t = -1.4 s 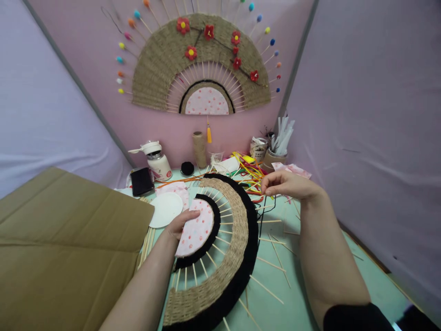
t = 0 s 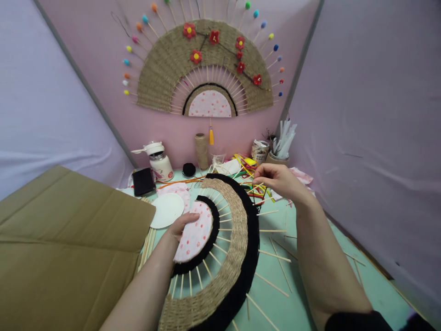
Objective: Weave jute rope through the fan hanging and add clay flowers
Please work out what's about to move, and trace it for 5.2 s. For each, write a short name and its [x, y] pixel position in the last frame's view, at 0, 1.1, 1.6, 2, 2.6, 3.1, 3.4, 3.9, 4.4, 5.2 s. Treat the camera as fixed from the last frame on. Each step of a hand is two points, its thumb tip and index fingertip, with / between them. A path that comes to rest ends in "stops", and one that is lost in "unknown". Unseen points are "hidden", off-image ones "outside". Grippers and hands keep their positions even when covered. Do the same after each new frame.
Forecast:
semicircular woven fan with black trim: [218, 255] [224, 249] [223, 247] [222, 257] [232, 261] [235, 262] [237, 264] [239, 271] [245, 276] [246, 276]
black yarn: [256, 193] [254, 192] [252, 193] [255, 191] [260, 184] [243, 182] [249, 184] [249, 183] [254, 186] [263, 191]
left hand: [198, 218]/[206, 219] [199, 217]/[207, 219] [201, 207]/[208, 211] [204, 214]/[212, 220] [211, 220]/[217, 231] [210, 221]/[217, 225] [211, 223]/[220, 226] [213, 226]/[220, 228] [217, 231]/[225, 233] [218, 232]/[226, 234]
right hand: [252, 180]/[256, 181] [246, 177]/[246, 178] [238, 184]/[240, 187] [248, 177]/[247, 180] [254, 169]/[253, 171] [236, 181]/[241, 186] [242, 176]/[245, 180] [244, 174]/[248, 178] [247, 172]/[250, 174] [252, 169]/[255, 168]

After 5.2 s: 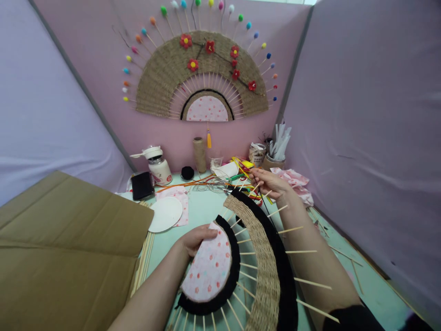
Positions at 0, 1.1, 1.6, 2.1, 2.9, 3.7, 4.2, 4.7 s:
black yarn: [260, 193] [248, 188] [239, 187] [232, 187] [234, 187] [238, 189] [225, 186] [226, 186]
left hand: [216, 235]/[224, 237] [215, 234]/[222, 238] [214, 233]/[220, 237] [219, 210]/[230, 220] [231, 197]/[235, 190] [226, 193]/[228, 188] [222, 191]/[220, 184] [220, 190]/[220, 186]
right hand: [249, 172]/[252, 171] [242, 175]/[248, 172] [236, 181]/[240, 178] [232, 182]/[236, 178] [233, 182]/[235, 177] [241, 184]/[240, 180] [233, 196]/[229, 196] [233, 196]/[227, 194]

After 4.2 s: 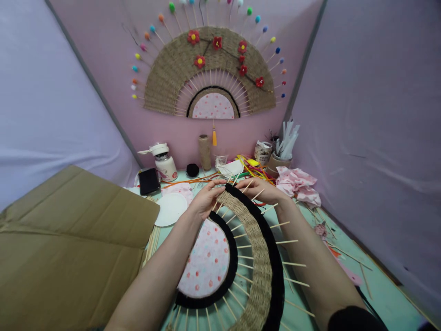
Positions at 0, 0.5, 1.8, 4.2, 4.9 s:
semicircular woven fan with black trim: [241, 269] [240, 269] [233, 274] [205, 233] [236, 268]
black yarn: [230, 183] [230, 183] [250, 201] [247, 207] [252, 208]
left hand: [227, 188]/[225, 181] [225, 187]/[225, 183] [219, 185]/[223, 179] [257, 308]/outside [209, 240]/[216, 224]
right hand: [238, 193]/[233, 193] [237, 193]/[231, 191] [248, 176]/[247, 179] [237, 191]/[239, 200] [240, 184]/[240, 192]

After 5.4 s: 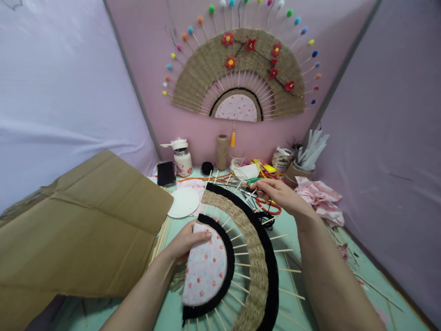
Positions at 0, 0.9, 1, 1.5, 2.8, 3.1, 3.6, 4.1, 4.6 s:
semicircular woven fan with black trim: [240, 268] [230, 251] [231, 249] [226, 243] [222, 234] [223, 233] [225, 234] [222, 229] [221, 228]
left hand: [212, 236]/[214, 227] [200, 224]/[197, 218] [200, 224]/[197, 218] [196, 218]/[193, 214] [191, 213]/[194, 211] [192, 212]/[193, 210] [193, 214]/[196, 212] [189, 213]/[194, 211] [189, 211]/[190, 210]
right hand: [256, 182]/[251, 189] [257, 176]/[242, 194] [256, 177]/[241, 195] [254, 179]/[251, 188] [258, 177]/[248, 191] [259, 176]/[252, 185] [263, 176]/[253, 192] unknown

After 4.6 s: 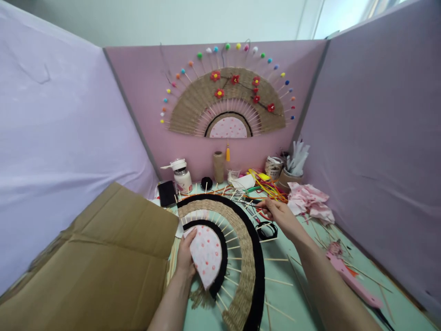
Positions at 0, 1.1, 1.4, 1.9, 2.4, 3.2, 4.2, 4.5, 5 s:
semicircular woven fan with black trim: [231, 243] [231, 243] [235, 243] [240, 243] [238, 238] [235, 236] [227, 224] [226, 223] [222, 221]
black yarn: [267, 228] [267, 234] [270, 237] [272, 233] [272, 235] [276, 231] [276, 226] [278, 226] [276, 231]
left hand: [199, 230]/[199, 229] [200, 230]/[198, 228] [205, 233]/[204, 230] [213, 241]/[214, 237] [210, 240]/[213, 238] [210, 238]/[212, 235] [206, 236]/[205, 231] [204, 235]/[203, 231] [201, 234]/[200, 228]
right hand: [264, 198]/[257, 207] [261, 218]/[256, 227] [262, 219]/[260, 227] [272, 214]/[264, 225] [276, 214]/[266, 229] [276, 214]/[266, 226] [277, 212]/[273, 218] [280, 211]/[274, 218] [278, 213]/[260, 227]

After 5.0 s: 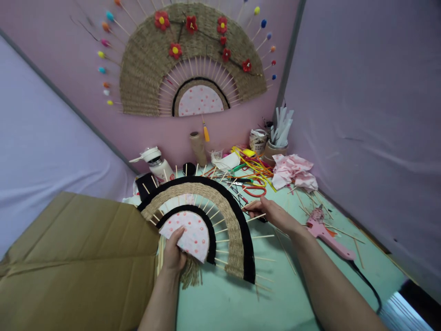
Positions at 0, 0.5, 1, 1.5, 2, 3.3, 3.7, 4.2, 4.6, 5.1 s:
semicircular woven fan with black trim: [205, 209] [203, 206] [204, 204] [209, 198] [210, 193] [210, 192] [206, 188] [212, 173] stops
black yarn: [258, 212] [260, 212] [261, 211] [265, 211] [262, 209] [266, 210] [267, 211] [272, 207] [268, 211] [267, 211]
left hand: [183, 227]/[182, 221] [183, 226]/[181, 220] [186, 224]/[184, 218] [192, 217]/[190, 211] [198, 212]/[200, 209] [199, 214]/[201, 210] [197, 210]/[198, 206] [200, 196]/[199, 192] stops
right hand: [259, 195]/[242, 210] [261, 194]/[248, 207] [266, 205]/[259, 209] [278, 198]/[268, 200] [279, 194]/[262, 204] [277, 199]/[269, 207] [275, 205]/[272, 211] [300, 198]/[285, 200] [287, 198]/[270, 201] [286, 197]/[269, 202]

